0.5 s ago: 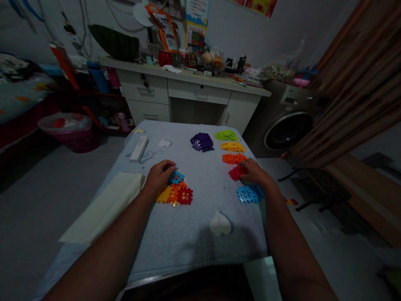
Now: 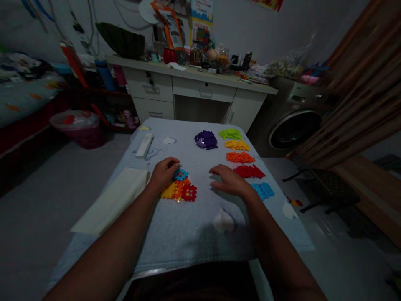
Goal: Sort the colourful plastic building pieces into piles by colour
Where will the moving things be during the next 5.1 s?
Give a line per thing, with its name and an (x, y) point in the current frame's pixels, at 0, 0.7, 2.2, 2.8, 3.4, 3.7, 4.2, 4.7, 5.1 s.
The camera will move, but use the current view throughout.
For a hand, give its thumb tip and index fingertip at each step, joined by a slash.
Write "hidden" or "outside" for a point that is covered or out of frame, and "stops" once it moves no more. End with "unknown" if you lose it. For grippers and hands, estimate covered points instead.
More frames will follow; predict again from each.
red square building piece: (189, 193) (192, 189) (256, 168) hidden hidden hidden hidden hidden hidden
blue building piece: (181, 175) (181, 175) (181, 175) (181, 175) (181, 175) (179, 176) (180, 174) (234, 170) (245, 189)
left hand: (179, 165)/(180, 164) (178, 166)/(179, 164) (179, 166)/(179, 164) (180, 166)/(180, 165) (173, 158)/(177, 161) (171, 156)/(176, 160) (173, 157)/(177, 160) (178, 162)/(180, 164) (179, 164)/(180, 164)
right hand: (213, 185)/(210, 174) (197, 197)/(192, 185) (257, 174)/(254, 163) (260, 169)/(255, 162) (189, 177)/(178, 170) (185, 178)/(172, 171) (186, 178)/(174, 168) (239, 177)/(230, 165) (252, 197)/(241, 184)

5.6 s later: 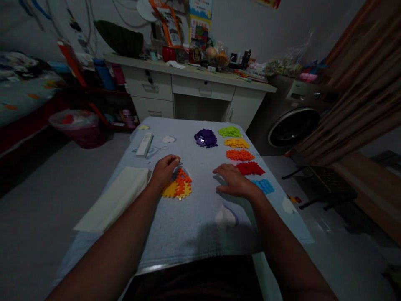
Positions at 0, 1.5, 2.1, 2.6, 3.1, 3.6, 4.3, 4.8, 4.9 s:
yellow triangular building piece: (180, 189) (197, 177) (235, 143) (238, 141) hidden hidden hidden hidden hidden
yellow square building piece: (169, 190) (169, 190) (169, 190) (169, 190) (169, 190) (172, 185) (200, 160) (206, 163) (207, 163)
left hand: (179, 161)/(180, 161) (187, 175)/(190, 167) (183, 167)/(186, 164) (178, 162)/(181, 160) (176, 161)/(178, 158) (167, 152)/(171, 155) (174, 156)/(176, 157) (178, 160)/(179, 159) (178, 160)/(179, 159)
right hand: (218, 190)/(212, 174) (203, 184)/(194, 170) (233, 148)/(232, 141) (238, 141)/(240, 139) (231, 140)/(231, 140) (174, 198)/(172, 177) (202, 159)/(202, 167) (205, 167)/(206, 157) (207, 169)/(205, 159)

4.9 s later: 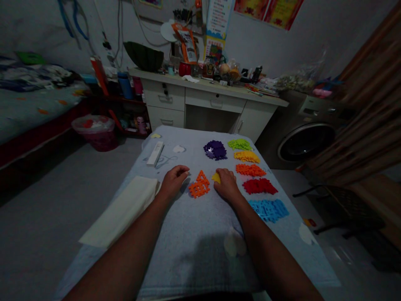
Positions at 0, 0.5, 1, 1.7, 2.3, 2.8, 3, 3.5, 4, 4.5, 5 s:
yellow square building piece: (217, 177) (246, 153) hidden hidden hidden hidden hidden hidden hidden hidden hidden
orange triangular building piece: (202, 177) (202, 177) (202, 177) (201, 179) (204, 176) (243, 167) (251, 165) (253, 168) hidden hidden hidden
orange square frame building piece: (202, 188) (202, 188) (202, 188) (202, 188) (202, 188) (202, 188) (202, 188) (202, 188) (202, 187) (206, 187) (252, 164)
orange patterned building piece: (195, 191) (195, 191) (195, 191) (195, 191) (194, 187) (193, 185) stops
left hand: (188, 172)/(189, 171) (188, 173)/(189, 172) (188, 173)/(188, 172) (190, 177)/(191, 175) (199, 195)/(195, 183) (198, 184)/(194, 183) (195, 181)/(193, 181) (192, 179)/(192, 176) (187, 178)/(189, 175) (188, 179)/(189, 176) (190, 181)/(190, 178)
right hand: (216, 182)/(214, 172) (248, 157)/(245, 148) (249, 154)/(246, 148) (209, 187)/(199, 175) (210, 181)/(204, 174) (246, 167)/(242, 163) (256, 168)/(252, 164) (257, 169)/(252, 165) (208, 187)/(205, 177) (205, 192)/(202, 180) (250, 167)/(247, 160)

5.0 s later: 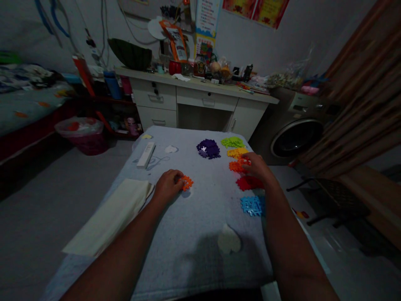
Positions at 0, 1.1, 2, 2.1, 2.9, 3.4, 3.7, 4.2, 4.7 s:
orange patterned building piece: (187, 182) (186, 183) (194, 177) (210, 167) (254, 165) (255, 163) hidden hidden hidden
left hand: (183, 181)/(183, 179) (178, 179)/(183, 175) (176, 174)/(178, 169) (177, 174)/(178, 170) (178, 175)/(179, 172) stops
right hand: (243, 165)/(240, 158) (227, 166)/(223, 160) (194, 184)/(193, 175) (210, 171)/(209, 163) (251, 165)/(251, 162) (255, 162)/(251, 159) (212, 178)/(207, 173) (204, 183)/(203, 178) (204, 183)/(203, 178)

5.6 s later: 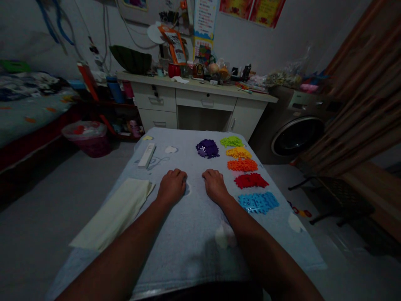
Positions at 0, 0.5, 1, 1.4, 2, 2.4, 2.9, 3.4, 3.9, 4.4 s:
bunch of red building pieces: (251, 181) (251, 181) (247, 181) (236, 177) (199, 173) (205, 169) stops
bunch of blue building pieces: (258, 202) (258, 202) (258, 202) (258, 202) (258, 202) (252, 204) (256, 203) (241, 189) (201, 171) (207, 174)
left hand: (183, 181)/(187, 178) (199, 189)/(200, 183) (237, 194)/(235, 179) (234, 190)/(232, 171) (193, 168)/(188, 161) (197, 177)/(192, 165) (248, 219)/(247, 194) (236, 199)/(236, 179) (198, 175)/(192, 158) (202, 184)/(200, 168)
right hand: (206, 180)/(202, 177) (241, 167)/(238, 165) (245, 178)/(251, 173) (230, 179)/(230, 174) (210, 169)/(207, 162) (249, 197)/(252, 176) (258, 212)/(254, 189) (240, 198)/(234, 179) (211, 172)/(210, 157) (226, 207)/(220, 189)

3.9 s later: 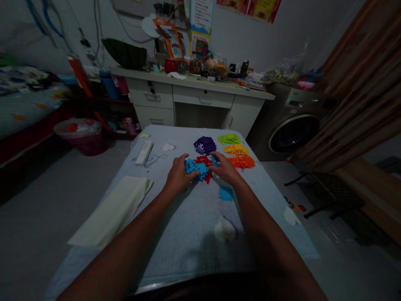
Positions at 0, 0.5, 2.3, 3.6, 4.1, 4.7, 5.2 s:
bunch of blue building pieces: (199, 168) (205, 171) (211, 177) (210, 192) stops
bunch of orange building pieces: (242, 162) (242, 162) hidden (193, 175) (197, 172) stops
bunch of yellow building pieces: (236, 150) (236, 150) (236, 150) (236, 150) (233, 150) (229, 154) (202, 166)
left hand: (196, 172)/(190, 155) (201, 181)/(198, 165) (210, 185)/(207, 175) (191, 171)/(192, 169) (180, 166)/(181, 162) (182, 166)/(182, 163) (182, 161)/(184, 161)
right hand: (209, 169)/(208, 154) (224, 203)/(218, 186) unknown

